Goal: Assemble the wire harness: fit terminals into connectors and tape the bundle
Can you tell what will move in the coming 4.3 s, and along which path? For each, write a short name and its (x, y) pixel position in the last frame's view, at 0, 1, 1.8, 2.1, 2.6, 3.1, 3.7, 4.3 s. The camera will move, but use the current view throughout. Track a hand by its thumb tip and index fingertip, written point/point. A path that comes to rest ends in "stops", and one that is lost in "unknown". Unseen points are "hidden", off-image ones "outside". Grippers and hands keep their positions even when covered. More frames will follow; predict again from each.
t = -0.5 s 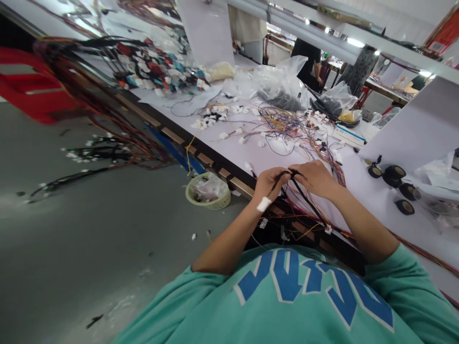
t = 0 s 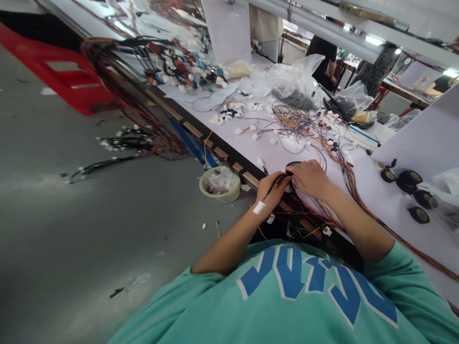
black tape roll: (293, 168) (295, 156) (320, 166) (329, 170) stops
black-taped wire harness with white connectors: (285, 177) (284, 170) (274, 171) (272, 168) (270, 166) (284, 154) (306, 156) (296, 155)
left hand: (288, 178)/(289, 179) (294, 178)/(289, 182) (278, 170)/(274, 175) (278, 163)/(265, 172) (268, 158)/(262, 166) (286, 152)/(286, 152) (291, 173)/(290, 169) (299, 152)/(299, 155)
right hand: (293, 176)/(285, 171) (292, 162)/(291, 164) (308, 168)/(307, 163) (278, 175)/(276, 159) (274, 167)/(269, 169) (282, 160)/(280, 164) (301, 155)/(304, 160) (294, 156)/(296, 166)

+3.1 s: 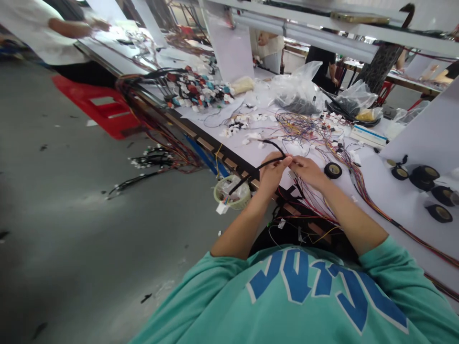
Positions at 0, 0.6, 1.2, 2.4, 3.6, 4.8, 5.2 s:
black-taped wire harness with white connectors: (288, 160) (309, 159) (300, 159) (313, 161) (313, 162) (327, 165) (329, 165)
left hand: (290, 157)/(289, 157) (295, 177)/(294, 173) (302, 157)/(302, 159) (310, 165)/(311, 170) (317, 158)/(315, 162) (331, 170)/(328, 168) (338, 173)/(330, 169)
right hand: (286, 165)/(284, 169) (304, 159)/(309, 163) (297, 161)/(300, 169) (318, 158)/(316, 156) unknown

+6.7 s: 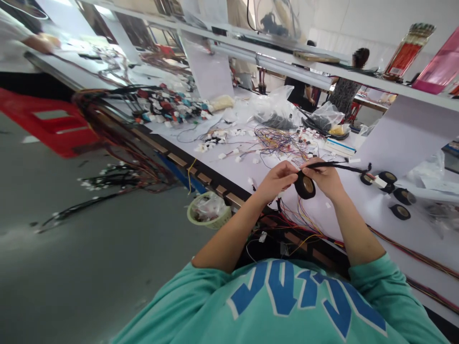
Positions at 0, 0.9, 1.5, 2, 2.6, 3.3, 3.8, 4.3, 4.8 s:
black tape roll: (305, 186) (289, 177) (306, 185) (289, 170) (298, 186) (290, 170) (277, 176) (284, 175) (301, 195)
black-taped wire harness with white connectors: (301, 171) (304, 171) (303, 175) (304, 176) (302, 179) (303, 177) (294, 178) (300, 179) (303, 183)
left hand: (300, 176)/(294, 174) (299, 191)/(294, 180) (299, 184)/(295, 185) (297, 177)/(289, 176) (300, 199)/(294, 194) (274, 187)/(267, 185) (277, 198)/(282, 190) (285, 174)/(299, 182) (296, 204)/(294, 194)
right hand: (301, 169)/(300, 171) (302, 169)/(303, 171) (300, 176)/(302, 177) (298, 177)/(302, 177) (295, 180)/(302, 182) (297, 177)/(302, 179) (286, 178)/(295, 180) (291, 178)/(300, 181) (296, 181)/(303, 185)

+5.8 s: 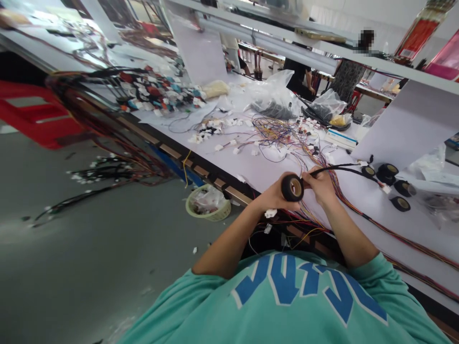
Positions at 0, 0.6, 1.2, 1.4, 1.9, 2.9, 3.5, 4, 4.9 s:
black tape roll: (292, 187) (290, 165) (299, 192) (298, 189) (280, 176) hidden (279, 180) (276, 186) (269, 198)
black-taped wire harness with white connectors: (307, 177) (297, 175) (300, 178) (294, 179) (296, 179) (289, 182) (296, 181) (282, 179) (284, 184)
left hand: (301, 203)/(296, 184) (296, 178)/(287, 177) (295, 201)/(292, 188) (295, 185)/(288, 184) (285, 175)/(286, 177) (291, 186)/(288, 187) (289, 188)/(280, 174) (291, 186)/(278, 188) (285, 184)/(284, 188)
right hand: (300, 172)/(307, 177) (295, 176)/(297, 180) (295, 176)/(301, 179) (292, 178)/(295, 182) (293, 179)/(296, 182) (289, 182)/(292, 185) (292, 178)/(298, 181) (278, 180)/(282, 182) (277, 186)/(274, 184)

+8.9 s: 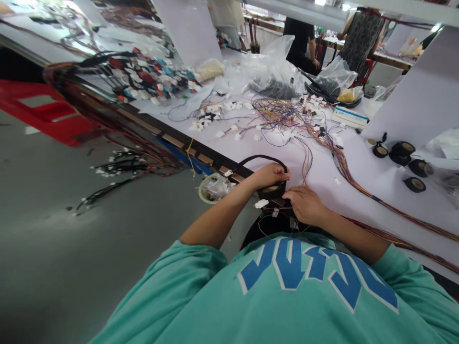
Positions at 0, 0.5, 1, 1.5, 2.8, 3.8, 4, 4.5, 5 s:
black tape roll: (291, 192) (293, 191) (290, 180) hidden (270, 192) (287, 183) (298, 194) (293, 194) (293, 180)
black-taped wire harness with white connectors: (285, 178) (280, 183) (284, 187) (293, 182) (296, 181) (292, 170) (284, 181) (279, 188) (283, 181)
left hand: (290, 178)/(285, 183) (289, 187)/(282, 192) (285, 187)/(284, 192) (294, 188)/(291, 187) (292, 194)/(283, 190) (289, 188)/(285, 187) (288, 190)/(283, 193) (287, 199)/(283, 196) (288, 191)/(287, 193)
right hand: (293, 201)/(282, 200) (288, 205)/(279, 201) (291, 188)/(283, 186) (287, 188)/(284, 184) (292, 209)/(278, 204) (288, 190)/(285, 176) (296, 199)/(292, 188) (293, 197)/(287, 194) (293, 187)/(293, 185)

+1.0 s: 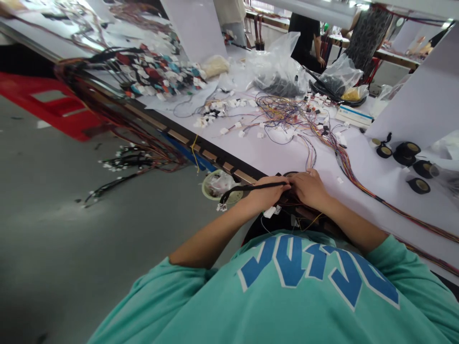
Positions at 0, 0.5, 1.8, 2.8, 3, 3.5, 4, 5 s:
black tape roll: (293, 178) hidden (273, 189) (290, 181) (300, 192) (295, 192) (296, 178) (325, 134)
black-taped wire harness with white connectors: (287, 184) (296, 179) (299, 179) (295, 168) (287, 178) (281, 185) (286, 179) (291, 171)
left hand: (288, 185)/(286, 189) (297, 186)/(294, 185) (294, 192)/(285, 188) (292, 185)/(288, 185) (290, 187)/(285, 190) (289, 197)/(285, 193) (291, 189)/(289, 191) (298, 177)/(295, 177)
right hand: (293, 186)/(285, 183) (289, 186)/(287, 182) (294, 207)/(280, 201) (291, 187)/(288, 173) (299, 197)/(294, 186) (295, 195)/(289, 192) (295, 185)/(295, 183) (323, 135)/(324, 135)

